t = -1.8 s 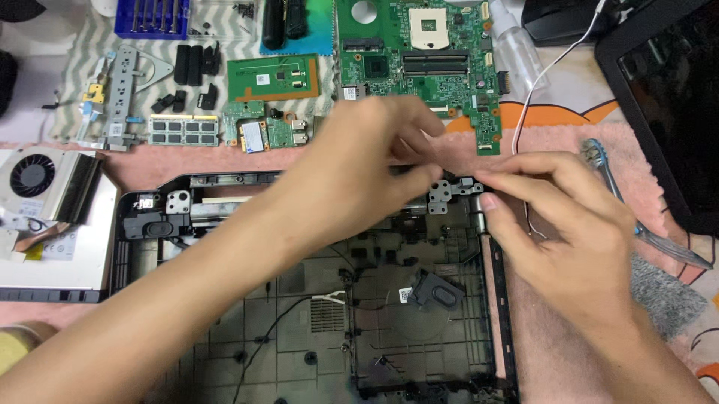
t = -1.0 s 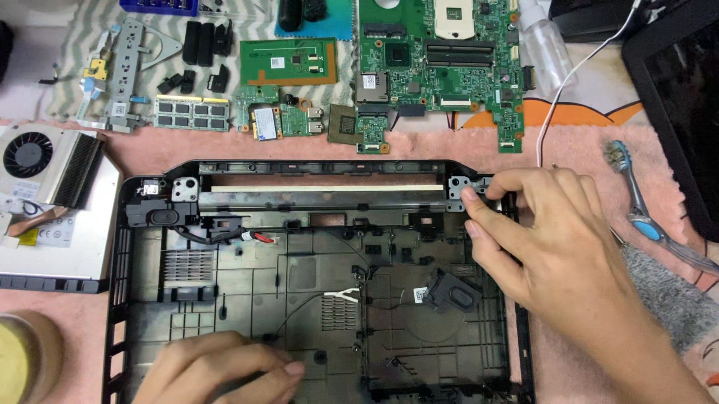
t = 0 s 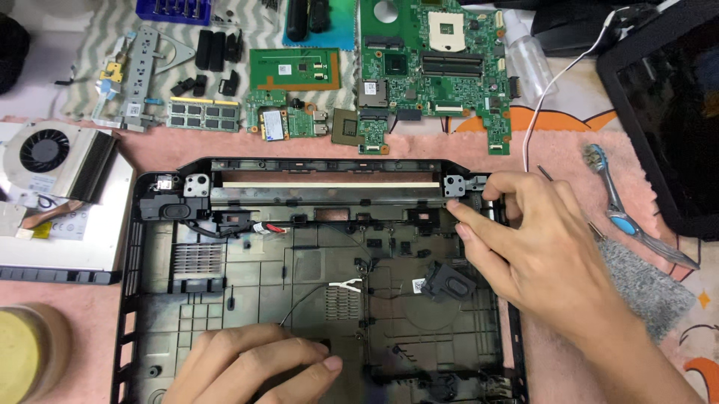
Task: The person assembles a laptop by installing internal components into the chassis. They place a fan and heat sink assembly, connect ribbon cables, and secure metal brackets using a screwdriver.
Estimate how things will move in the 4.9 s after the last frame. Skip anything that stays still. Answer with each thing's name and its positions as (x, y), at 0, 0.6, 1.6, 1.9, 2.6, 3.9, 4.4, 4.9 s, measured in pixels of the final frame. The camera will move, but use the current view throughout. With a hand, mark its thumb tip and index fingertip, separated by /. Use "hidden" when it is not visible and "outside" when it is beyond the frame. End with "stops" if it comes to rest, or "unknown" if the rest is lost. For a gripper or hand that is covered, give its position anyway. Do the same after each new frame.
black speaker module with thin cable: (449, 284) (449, 284) (450, 287) (431, 280) (387, 265) hidden hidden hidden
left hand: (320, 375)/(343, 355) (323, 383)/(341, 360) (277, 344)/(267, 311) (299, 344)/(284, 316) (313, 296)/(305, 236) (338, 285)/(318, 229) stops
right hand: (462, 232)/(451, 205) (459, 228)/(448, 205) (451, 330)/(436, 308) (417, 311)/(397, 281) (350, 267)/(344, 239) (387, 253)/(366, 229) (389, 274)/(367, 231) (401, 261)/(373, 237)

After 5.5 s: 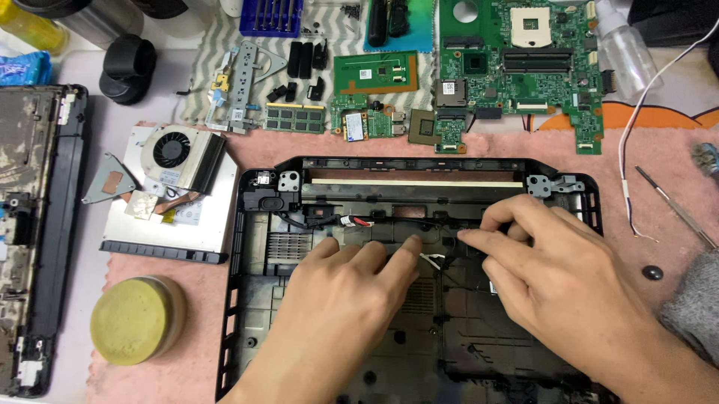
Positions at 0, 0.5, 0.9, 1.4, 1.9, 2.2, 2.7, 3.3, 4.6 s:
black speaker module with thin cable: hidden (482, 257) (484, 252) (491, 257) (500, 265) (505, 263) hidden hidden hidden
left hand: (400, 272)/(413, 240) (413, 263)/(412, 222) (418, 261)/(414, 225) (419, 261)/(414, 227) (396, 264)/(413, 229) (401, 259)/(411, 231) (403, 252)/(413, 246) (406, 257)/(418, 232) (405, 260)/(416, 231)
right hand: (496, 248)/(464, 236) (454, 246)/(459, 239) (460, 228)/(466, 237) (460, 224)/(470, 241) (470, 245)/(468, 242) (473, 248)/(467, 242) (489, 253)/(472, 234) (469, 240)/(464, 227) (476, 246)/(461, 226)

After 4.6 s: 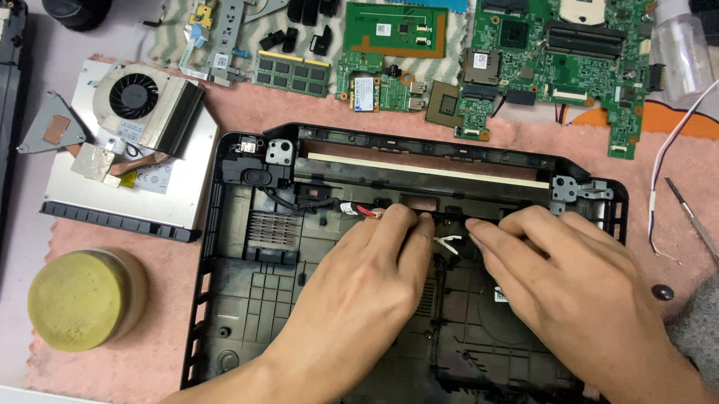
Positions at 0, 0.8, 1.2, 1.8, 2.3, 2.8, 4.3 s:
black speaker module with thin cable: hidden hidden hidden (548, 303) (559, 303) (577, 230) (571, 230)
left hand: (409, 258)/(426, 227) (410, 261)/(430, 221) (404, 264)/(426, 240) (422, 267)/(429, 251) (462, 307)/(470, 272) (460, 302)/(463, 266) (462, 298)/(462, 264)
right hand: (486, 249)/(474, 225) (489, 252)/(473, 225) (491, 249)/(481, 234) (576, 316)/(563, 269) (558, 330)/(562, 289) (595, 239)/(585, 216) (593, 236)/(580, 229)

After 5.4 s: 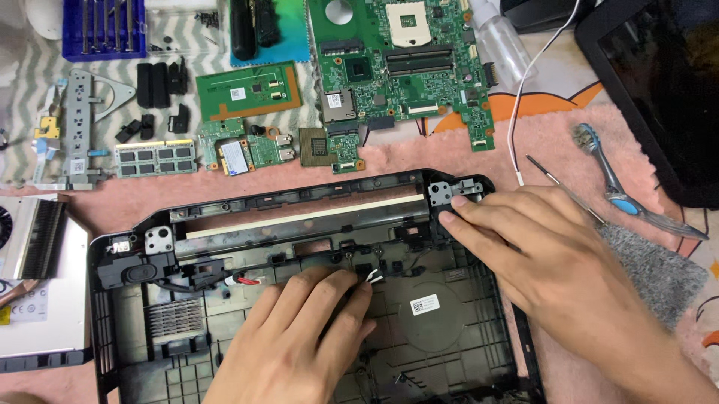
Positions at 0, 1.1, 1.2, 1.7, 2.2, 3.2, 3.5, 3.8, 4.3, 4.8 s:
left hand: (373, 321)/(365, 289) (464, 301)/(447, 240) (473, 297)/(454, 235) (450, 276)/(444, 240) (446, 275)/(430, 258) (351, 324)/(334, 322) (378, 320)/(356, 304) (396, 279)/(380, 303) (408, 280)/(399, 282) (406, 276)/(401, 277)
right hand: (487, 244)/(446, 218) (548, 187)/(518, 178) (540, 197)/(508, 187) (488, 219)/(479, 204) (466, 244)/(471, 211) (581, 170)/(589, 168) (480, 281)/(466, 274) (463, 282)/(436, 263) (452, 287)/(429, 267) (453, 282)/(428, 260)

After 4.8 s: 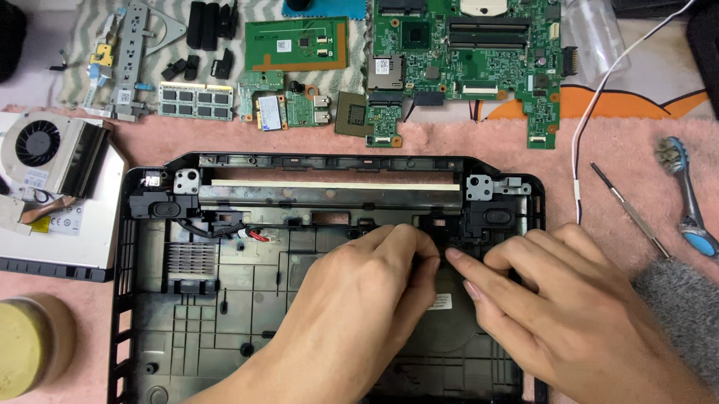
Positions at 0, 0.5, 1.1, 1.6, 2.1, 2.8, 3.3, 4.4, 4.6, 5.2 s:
left hand: (425, 268)/(420, 268) (425, 251)/(414, 255) (424, 252)/(411, 255) (426, 249)/(411, 249) (421, 255)/(412, 259) (414, 271)/(416, 278) (412, 268)/(406, 285) (422, 293)/(449, 247) (421, 294)/(450, 247) (419, 302)/(460, 246)
right hand: (475, 285)/(452, 256) (477, 292)/(452, 257) (479, 281)/(452, 248) (485, 280)/(451, 246) (482, 274)/(472, 252) (490, 229)/(479, 220) (485, 231)/(476, 219) (496, 234)/(498, 202) (495, 236)/(494, 207) (498, 236)/(490, 209)

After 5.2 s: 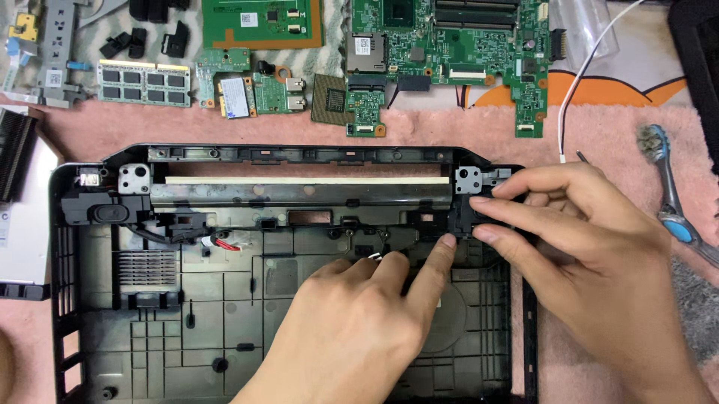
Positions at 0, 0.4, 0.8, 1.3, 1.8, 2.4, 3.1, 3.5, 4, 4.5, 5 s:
left hand: (404, 298)/(445, 238) (408, 301)/(444, 240) (413, 294)/(440, 241) (434, 278)/(427, 236) (442, 284)/(428, 235) (421, 259)/(398, 276) (416, 251)/(393, 269) (415, 247)/(397, 267) (414, 250)/(392, 265) stops
right hand: (485, 226)/(476, 198) (489, 221)/(481, 197) (489, 221)/(480, 196) (490, 219)/(474, 199) (495, 219)/(474, 200) (493, 220)/(475, 199) (490, 220)/(477, 197) (494, 216)/(485, 202) (495, 208)/(485, 213) (493, 200)/(472, 199) (488, 203)/(472, 196)

